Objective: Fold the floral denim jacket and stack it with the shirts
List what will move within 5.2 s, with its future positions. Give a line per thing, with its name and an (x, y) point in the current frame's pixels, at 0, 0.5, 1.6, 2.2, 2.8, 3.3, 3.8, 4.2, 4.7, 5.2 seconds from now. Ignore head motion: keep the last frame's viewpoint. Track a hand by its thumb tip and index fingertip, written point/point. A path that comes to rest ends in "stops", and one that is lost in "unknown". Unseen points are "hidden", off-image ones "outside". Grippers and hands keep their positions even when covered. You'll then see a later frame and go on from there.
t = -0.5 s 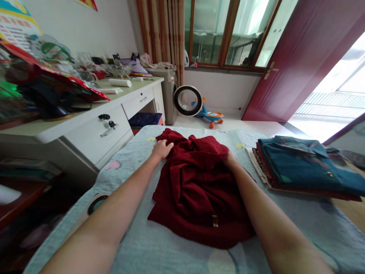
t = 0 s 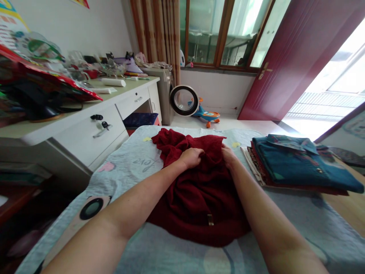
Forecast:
dark red buttoned cardigan: (200, 190) (196, 185) (196, 180) (198, 179) (200, 179) (200, 181) (193, 180) stops
right hand: (214, 146)/(213, 143) (235, 146)/(236, 145) (236, 136)/(236, 136) (226, 133)/(223, 126) (234, 174)/(235, 165) (249, 179)/(243, 173) (240, 206)/(240, 188) (250, 215)/(250, 214) (259, 220)/(256, 215) (269, 222)/(264, 219)

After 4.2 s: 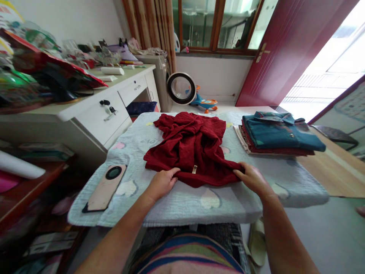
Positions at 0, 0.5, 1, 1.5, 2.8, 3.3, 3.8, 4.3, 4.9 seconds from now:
left hand: (176, 178)/(181, 170) (175, 183)/(178, 174) (157, 165)/(140, 156) (168, 168)/(167, 152) (197, 180)/(198, 179) (196, 176)/(196, 176) (193, 177)/(194, 175) (195, 177)/(198, 179) (196, 180)/(198, 180)
right hand: (235, 171)/(236, 171) (241, 173)/(240, 171) (246, 170)/(244, 170) (202, 185)/(197, 178) (201, 185)/(201, 184) (203, 177)/(201, 181) (196, 178)/(196, 182) (201, 178)/(200, 180) (201, 180)/(200, 182)

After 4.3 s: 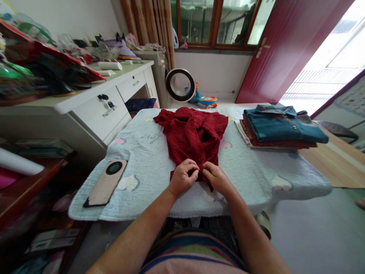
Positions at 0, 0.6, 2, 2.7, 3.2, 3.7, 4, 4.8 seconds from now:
left hand: (197, 170)/(201, 172) (198, 173)/(200, 173) (199, 171)/(199, 172) (199, 175)/(198, 175) (197, 175)/(199, 176) (199, 177)/(202, 179) (199, 176)/(202, 177) (203, 182)/(204, 179)
right hand: (204, 171)/(202, 173) (203, 173)/(202, 175) (202, 171)/(202, 174) (201, 171)/(201, 162) (202, 173)/(201, 162) (203, 176)/(200, 162) (204, 176)/(201, 159) (205, 178)/(203, 159)

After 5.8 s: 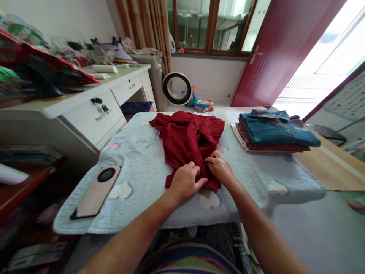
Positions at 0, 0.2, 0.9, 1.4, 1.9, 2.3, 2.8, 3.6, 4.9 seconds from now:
left hand: (206, 180)/(199, 177) (203, 169)/(198, 159) (193, 159)/(194, 158) (195, 157)/(195, 159) (196, 160)/(200, 159) (196, 162)/(200, 160) (194, 161)/(198, 160) (194, 159)/(198, 158) (201, 164)/(199, 162)
right hand: (209, 163)/(203, 162) (206, 158)/(202, 159) (199, 162)/(197, 160) (198, 161)/(199, 160) stops

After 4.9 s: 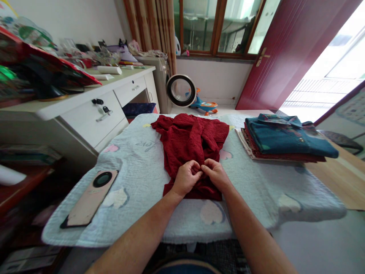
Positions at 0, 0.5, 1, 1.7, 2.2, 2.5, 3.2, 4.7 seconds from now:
left hand: (202, 172)/(200, 170) (202, 170)/(200, 171) (200, 167)/(197, 169) (199, 179)/(199, 182) (200, 162)/(198, 153) (193, 152)/(196, 152) (195, 149)/(197, 149) (194, 149)/(195, 148)
right hand: (201, 166)/(203, 169) (201, 166)/(204, 165) (207, 162)/(209, 159) (216, 157)/(216, 155) (215, 150)/(216, 152) (204, 147)/(203, 145) (200, 155)/(197, 153) (202, 153)/(200, 153)

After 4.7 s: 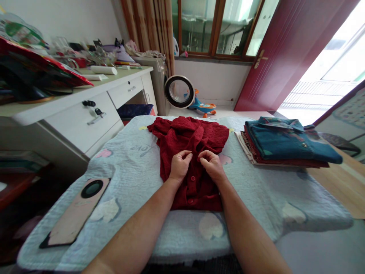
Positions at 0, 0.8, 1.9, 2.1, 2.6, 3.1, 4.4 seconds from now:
left hand: (192, 154)/(194, 154) (195, 157)/(198, 156) (197, 160)/(197, 160) (198, 160)/(197, 160) (198, 161)/(197, 161) (199, 162)/(198, 162) (200, 162)/(197, 166)
right hand: (200, 160)/(198, 159) (199, 157)/(198, 159) (199, 158)/(199, 159) (200, 158)/(199, 160) (197, 158)/(200, 161) (199, 157)/(202, 161) (203, 154)/(205, 147)

